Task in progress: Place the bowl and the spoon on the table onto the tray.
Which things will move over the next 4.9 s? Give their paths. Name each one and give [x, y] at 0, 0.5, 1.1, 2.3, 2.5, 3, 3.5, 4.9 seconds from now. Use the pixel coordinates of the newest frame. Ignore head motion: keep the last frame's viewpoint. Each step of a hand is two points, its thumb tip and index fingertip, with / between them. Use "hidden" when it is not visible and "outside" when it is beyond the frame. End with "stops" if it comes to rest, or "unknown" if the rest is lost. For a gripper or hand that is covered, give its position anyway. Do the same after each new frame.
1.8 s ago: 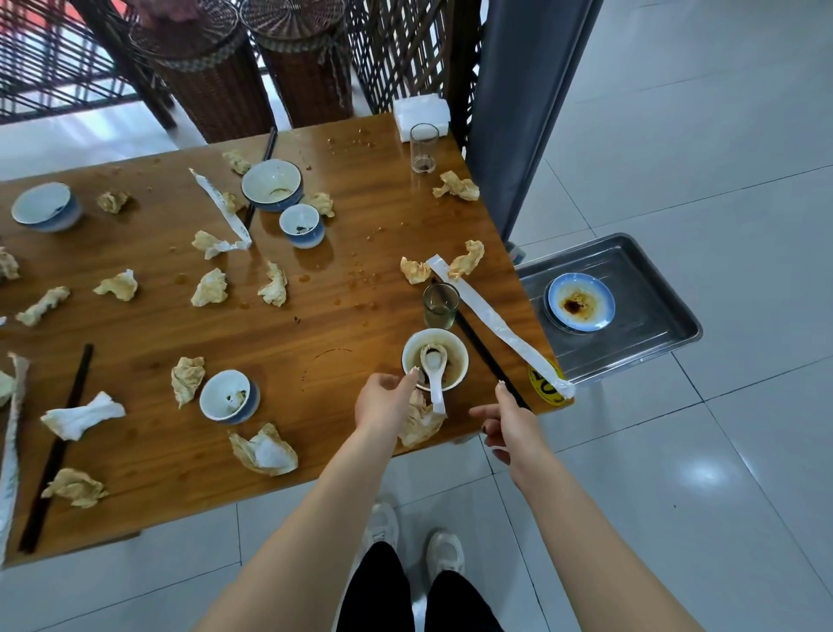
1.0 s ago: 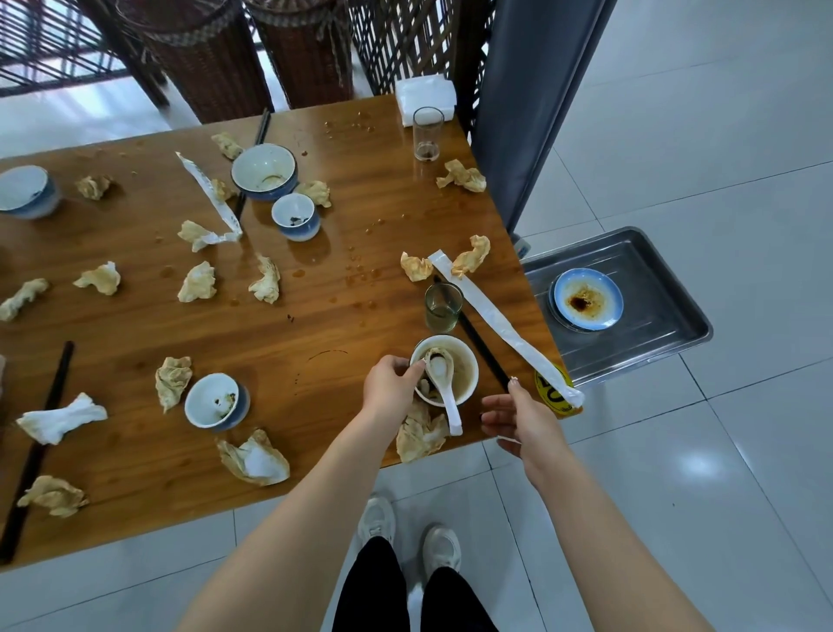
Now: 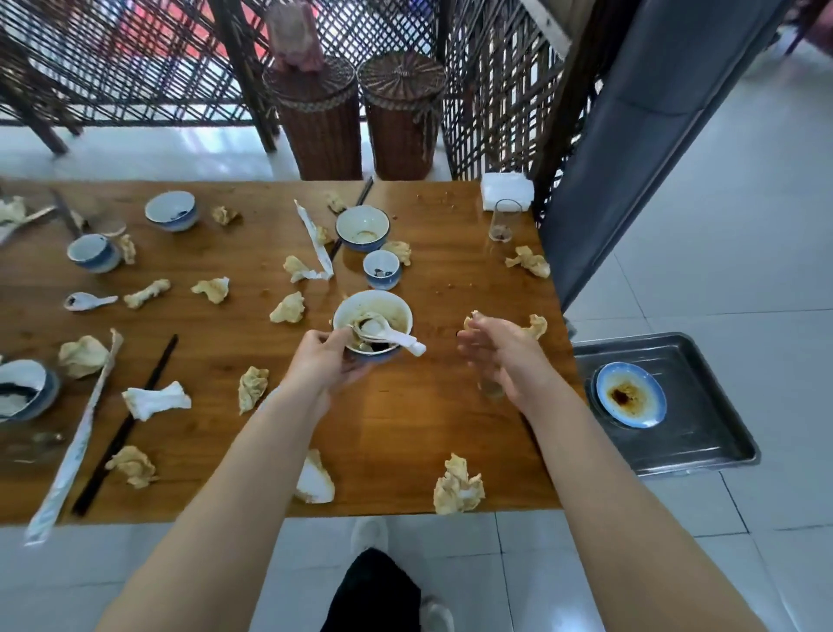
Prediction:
blue and white bowl: [372, 324] [303, 237] [283, 218] [285, 222] [291, 211] [336, 200] [486, 244] outside
white ceramic spoon: [388, 335] [318, 249] [297, 226] [298, 228] [305, 219] [352, 213] [497, 260] outside
blue and white bowl with a brown ring stain: [362, 228] [362, 228] [362, 228] [360, 227] [370, 212] [431, 210] [635, 314] outside
left hand: [349, 329]/[345, 336] [283, 244]/[280, 252] [268, 226]/[268, 236] [271, 232]/[270, 237] [277, 221]/[275, 227] [321, 201]/[313, 197] [459, 226]/[464, 230] outside
right hand: [472, 314]/[464, 323] [393, 222]/[395, 230] [379, 217]/[396, 224] [374, 228]/[385, 221] [382, 215]/[391, 216] [449, 221]/[454, 212] [666, 334]/[662, 332] outside

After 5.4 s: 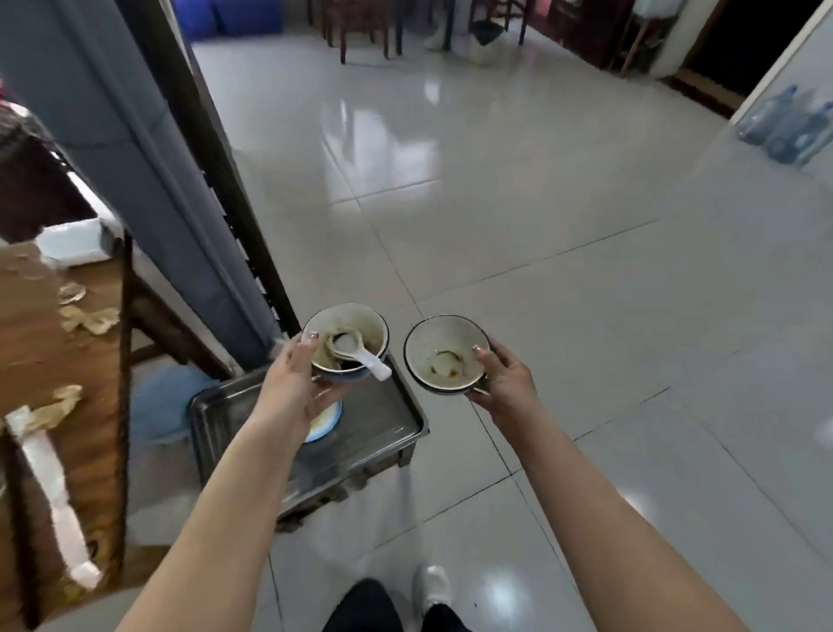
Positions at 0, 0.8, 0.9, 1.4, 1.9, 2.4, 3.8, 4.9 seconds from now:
blue and white bowl: [345, 341] [317, 374] [323, 384] [338, 399] [349, 399] [373, 399] [385, 417] [382, 416]
white ceramic spoon: [359, 353] [324, 377] [329, 387] [345, 400] [355, 400] [377, 400] [389, 418] [388, 421]
blue and white bowl with a brown ring stain: [446, 353] [382, 401] [382, 409] [386, 421] stops
left hand: [312, 337]/[324, 334] [304, 379]/[307, 366] [309, 388]/[311, 377] [323, 403]/[325, 392] [335, 401]/[335, 391] [361, 402]/[358, 397] [366, 420]/[365, 426] [221, 297]/[197, 294]
right hand: [473, 350]/[472, 335] [395, 401]/[402, 400] [395, 407]/[401, 403] [394, 413]/[398, 409] [394, 406]/[400, 406] [388, 391]/[386, 390] [400, 412]/[405, 416] [261, 273]/[268, 269]

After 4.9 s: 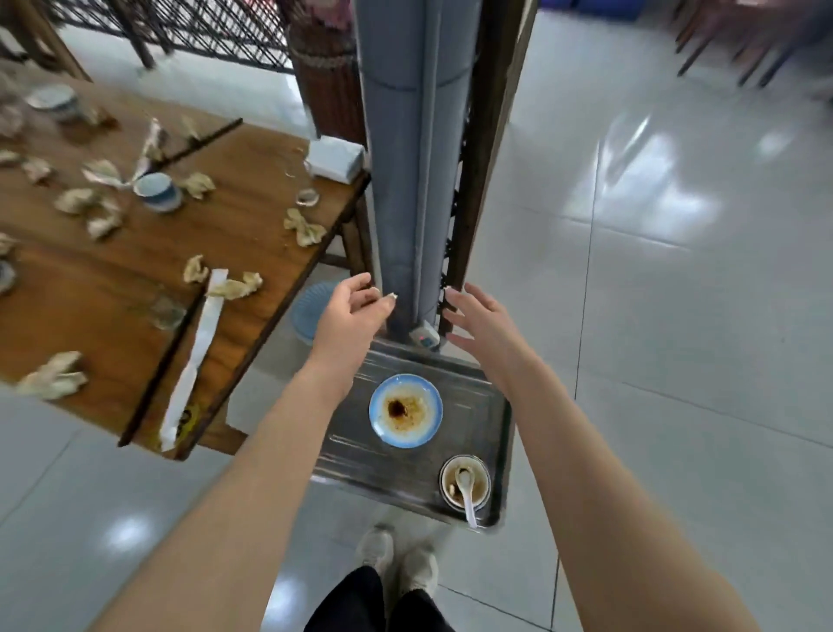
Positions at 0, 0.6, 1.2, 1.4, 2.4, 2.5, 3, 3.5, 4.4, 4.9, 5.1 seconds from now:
left hand: [390, 295]/[374, 276] [80, 283]/[71, 260] outside outside outside outside outside outside outside outside outside
right hand: [443, 291]/[455, 284] [224, 265]/[273, 239] outside outside outside outside outside outside outside outside outside

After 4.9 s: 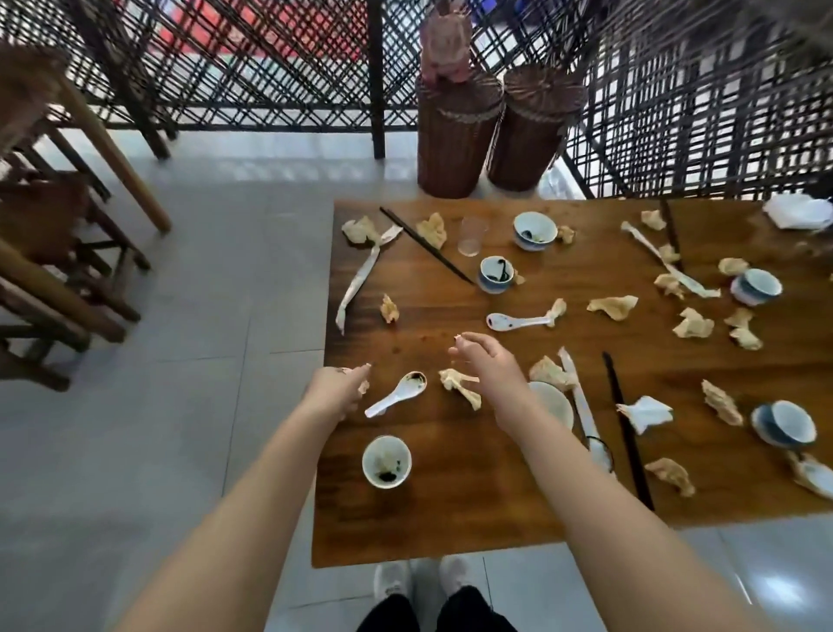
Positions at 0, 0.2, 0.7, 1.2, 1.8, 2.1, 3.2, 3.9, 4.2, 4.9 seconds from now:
white ceramic spoon: [398, 392] [398, 392] [406, 382] [445, 330] [480, 313] [487, 313] [449, 296] [471, 283] [513, 256] [551, 232]
white ceramic spoon: [515, 322] [515, 322] [515, 322] [515, 322] [509, 322] [515, 326] [495, 300] [528, 325] [544, 301] [605, 240]
left hand: [367, 361]/[361, 383] [379, 383]/[363, 402] [388, 397]/[382, 408] [429, 351]/[428, 364] [471, 336]/[471, 347] [478, 335]/[479, 346] [437, 317]/[440, 329] [456, 302]/[459, 314] [497, 276]/[501, 283] [547, 242]/[546, 250]
right hand: [456, 336]/[455, 336] [448, 346]/[447, 347] [459, 344]/[454, 348] [521, 318]/[517, 322] [526, 323]/[526, 315] [524, 336]/[533, 329] [493, 300]/[501, 306] [522, 298]/[524, 288] [568, 285]/[569, 286] [602, 257]/[606, 254]

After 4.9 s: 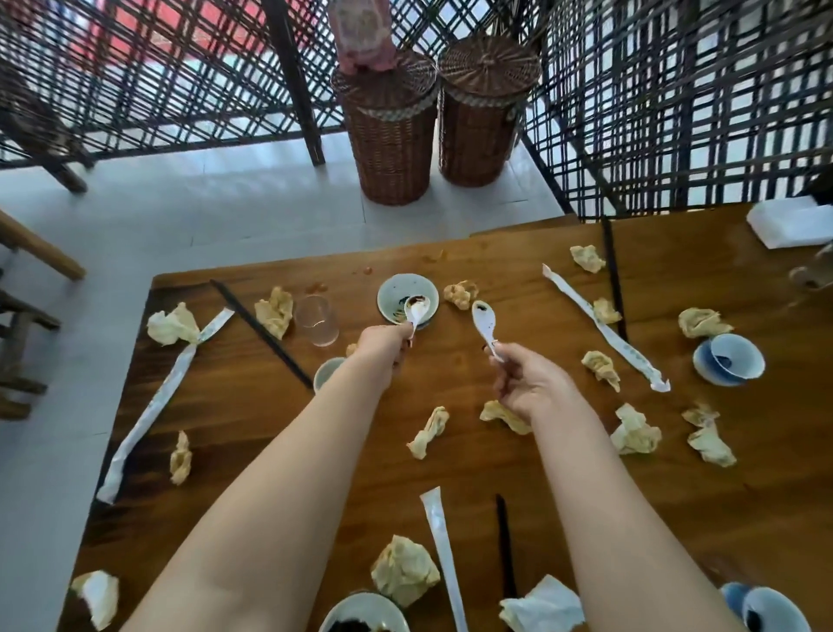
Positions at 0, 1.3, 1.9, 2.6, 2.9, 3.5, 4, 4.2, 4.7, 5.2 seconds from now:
white ceramic spoon: [415, 314] [407, 309] [413, 310] [393, 344] [329, 419] outside outside outside outside outside
white ceramic spoon: [487, 327] [407, 310] [413, 311] [393, 346] [329, 421] outside outside outside outside outside
blue and white bowl with food scraps: [407, 300] [407, 300] [414, 301] [391, 327] [331, 384] outside outside outside outside outside
blue and white bowl with dark sauce: [363, 618] [363, 618] [363, 618] [363, 618] [363, 618] [363, 618] outside outside [364, 629] [424, 590]
left hand: [414, 328]/[413, 340] [385, 296]/[364, 309] [399, 306]/[388, 305] [377, 337]/[366, 336] [312, 400]/[306, 398] outside outside outside outside outside
right hand: [485, 352]/[486, 352] [427, 316]/[431, 325] [443, 351]/[441, 356] [441, 379]/[439, 379] [417, 415]/[423, 399] [371, 627]/[395, 581] outside/[400, 597] outside/[395, 615] [388, 627]/[398, 592] [449, 601]/[464, 597]

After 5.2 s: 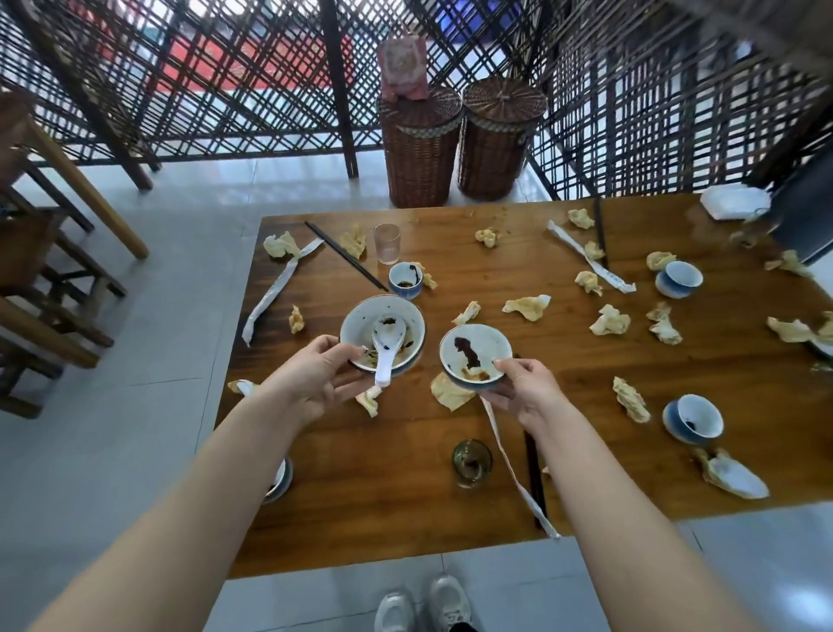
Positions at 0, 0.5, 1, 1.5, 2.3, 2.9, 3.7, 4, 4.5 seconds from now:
white ceramic spoon: [387, 347] [472, 362] [818, 504] outside outside outside outside outside outside
white ceramic spoon: [387, 348] [471, 363] [819, 507] outside outside outside outside outside outside
blue and white bowl with food scraps: [383, 335] [469, 351] [816, 488] outside outside outside outside outside outside
blue and white bowl with dark sauce: [475, 356] [568, 390] outside outside outside outside outside outside outside
left hand: [369, 355]/[362, 348] [443, 357]/[439, 354] [744, 466]/[741, 434] outside outside outside outside outside outside
right hand: [490, 363]/[499, 364] [580, 405]/[594, 402] outside outside unknown

